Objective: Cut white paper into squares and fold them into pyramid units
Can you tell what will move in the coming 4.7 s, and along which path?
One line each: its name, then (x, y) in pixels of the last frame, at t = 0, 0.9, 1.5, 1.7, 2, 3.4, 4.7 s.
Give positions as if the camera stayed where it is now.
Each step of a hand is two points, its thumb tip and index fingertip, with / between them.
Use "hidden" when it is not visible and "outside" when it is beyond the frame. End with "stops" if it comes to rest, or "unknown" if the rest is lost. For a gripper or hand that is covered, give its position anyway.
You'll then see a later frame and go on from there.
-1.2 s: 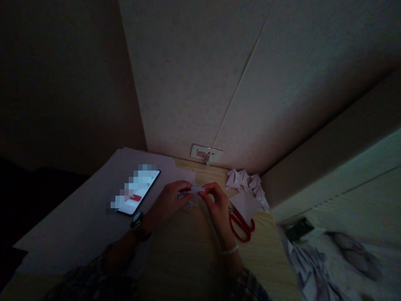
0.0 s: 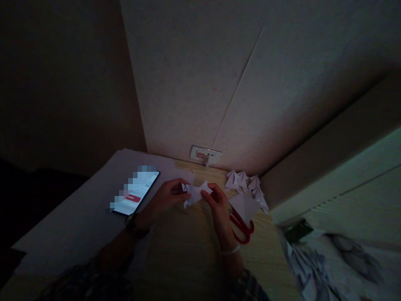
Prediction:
folded white paper pyramid: (195, 193) (193, 191) (193, 188) (192, 188) (193, 185) (194, 183) (198, 185)
left hand: (192, 196)/(189, 189) (190, 185)/(190, 182) (186, 184)/(186, 180) (187, 185)/(187, 181) (188, 180)/(185, 172) (193, 193)/(190, 187) (190, 193)/(189, 188)
right hand: (202, 191)/(204, 190) (205, 200)/(199, 200) (202, 194)/(202, 188) (199, 194)/(200, 188) (203, 192)/(206, 187) (197, 192)/(200, 198) (196, 194)/(198, 196)

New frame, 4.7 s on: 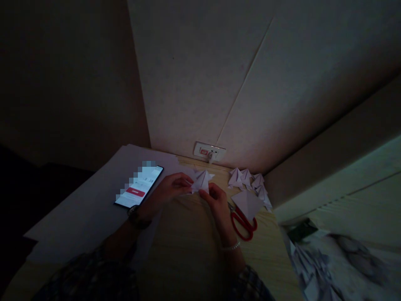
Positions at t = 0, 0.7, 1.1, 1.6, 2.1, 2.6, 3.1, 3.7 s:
folded white paper pyramid: (202, 181) (202, 182) (202, 181) (202, 181) (200, 182) (199, 179) (223, 177) (220, 175)
right hand: (200, 190)/(201, 192) (201, 190)/(203, 191) (201, 190)/(202, 192) (201, 190)/(203, 192) (199, 192)/(200, 194) (199, 189)/(200, 195) (230, 184)/(231, 181) (220, 187)/(214, 182)

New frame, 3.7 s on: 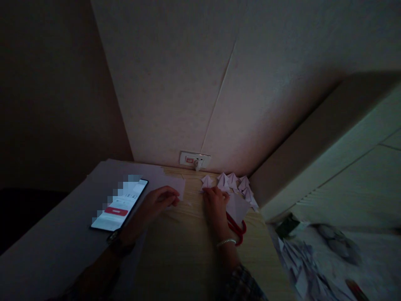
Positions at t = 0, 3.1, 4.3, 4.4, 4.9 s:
white paper strip: (175, 185) (196, 194) (185, 216) (184, 216) (172, 215)
left hand: (179, 196)/(179, 199) (142, 184)/(125, 164) unknown
right hand: (208, 194)/(202, 189) (223, 186)/(213, 187) (198, 201)/(193, 181) (195, 203)/(187, 183) (187, 204)/(181, 186)

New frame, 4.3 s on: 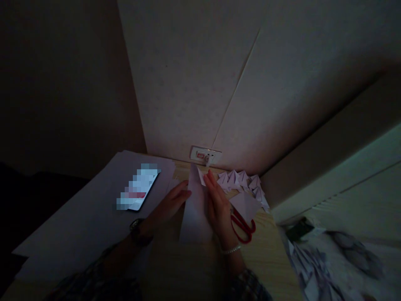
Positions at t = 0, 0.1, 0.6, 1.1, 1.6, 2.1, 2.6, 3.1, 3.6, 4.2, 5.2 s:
white paper strip: (196, 209) (195, 209) (184, 207) (186, 227) (193, 225) (191, 231) (191, 221) (191, 220) (192, 219) (193, 218) (189, 226)
right hand: (209, 196)/(205, 176) (205, 197)/(199, 177) (198, 198)/(193, 180) (204, 190)/(204, 195) (214, 187)/(213, 197) (213, 188)/(210, 198) (205, 192)/(204, 196) (202, 192)/(203, 195) (202, 192)/(205, 194) (201, 193)/(203, 192) (205, 193)/(207, 197)

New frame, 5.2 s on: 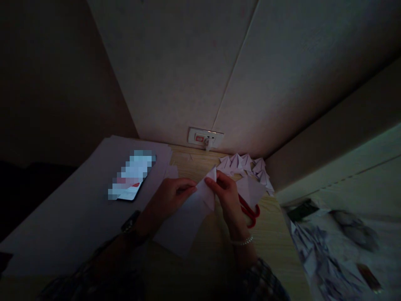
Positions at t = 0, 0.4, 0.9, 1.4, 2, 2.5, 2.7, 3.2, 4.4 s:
white paper strip: (188, 216) (188, 215) (183, 222) (179, 222) (178, 220) (181, 215) (182, 212) (185, 216) (179, 193)
left hand: (197, 188)/(199, 192) (197, 187)/(198, 191) (195, 191)/(196, 198) (194, 192)/(195, 198) (193, 187)/(194, 193) (192, 183)/(192, 188) (191, 181)/(192, 186) (190, 182)/(191, 186) (167, 163)/(160, 172)
right hand: (205, 179)/(208, 184) (205, 179)/(208, 184) (209, 176)/(211, 186) (215, 174)/(213, 186) (203, 178)/(211, 188) (202, 178)/(207, 190) (202, 177)/(206, 191) (199, 180)/(203, 195) (209, 176)/(205, 186)

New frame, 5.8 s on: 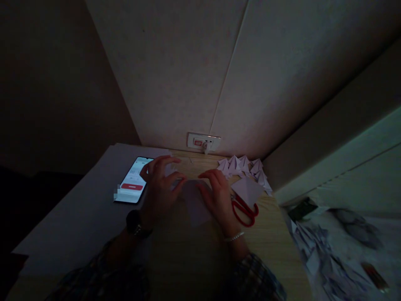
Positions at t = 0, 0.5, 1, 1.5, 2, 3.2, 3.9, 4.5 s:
white paper strip: (195, 201) (209, 187) (196, 209) (204, 201) (192, 197) (193, 176) (201, 181) (186, 184)
left hand: (184, 176)/(184, 179) (164, 162)/(166, 164) (190, 183)/(190, 186) (167, 164)/(167, 167) (187, 177)/(185, 183) (170, 162)/(167, 155) (184, 185)/(187, 181) (184, 173)/(186, 179)
right hand: (203, 181)/(201, 179) (218, 175)/(218, 180) (196, 185)/(195, 191) (210, 180)/(212, 186) (209, 176)/(207, 181) (213, 178)/(212, 179) (221, 175)/(220, 176) (208, 186)/(201, 180)

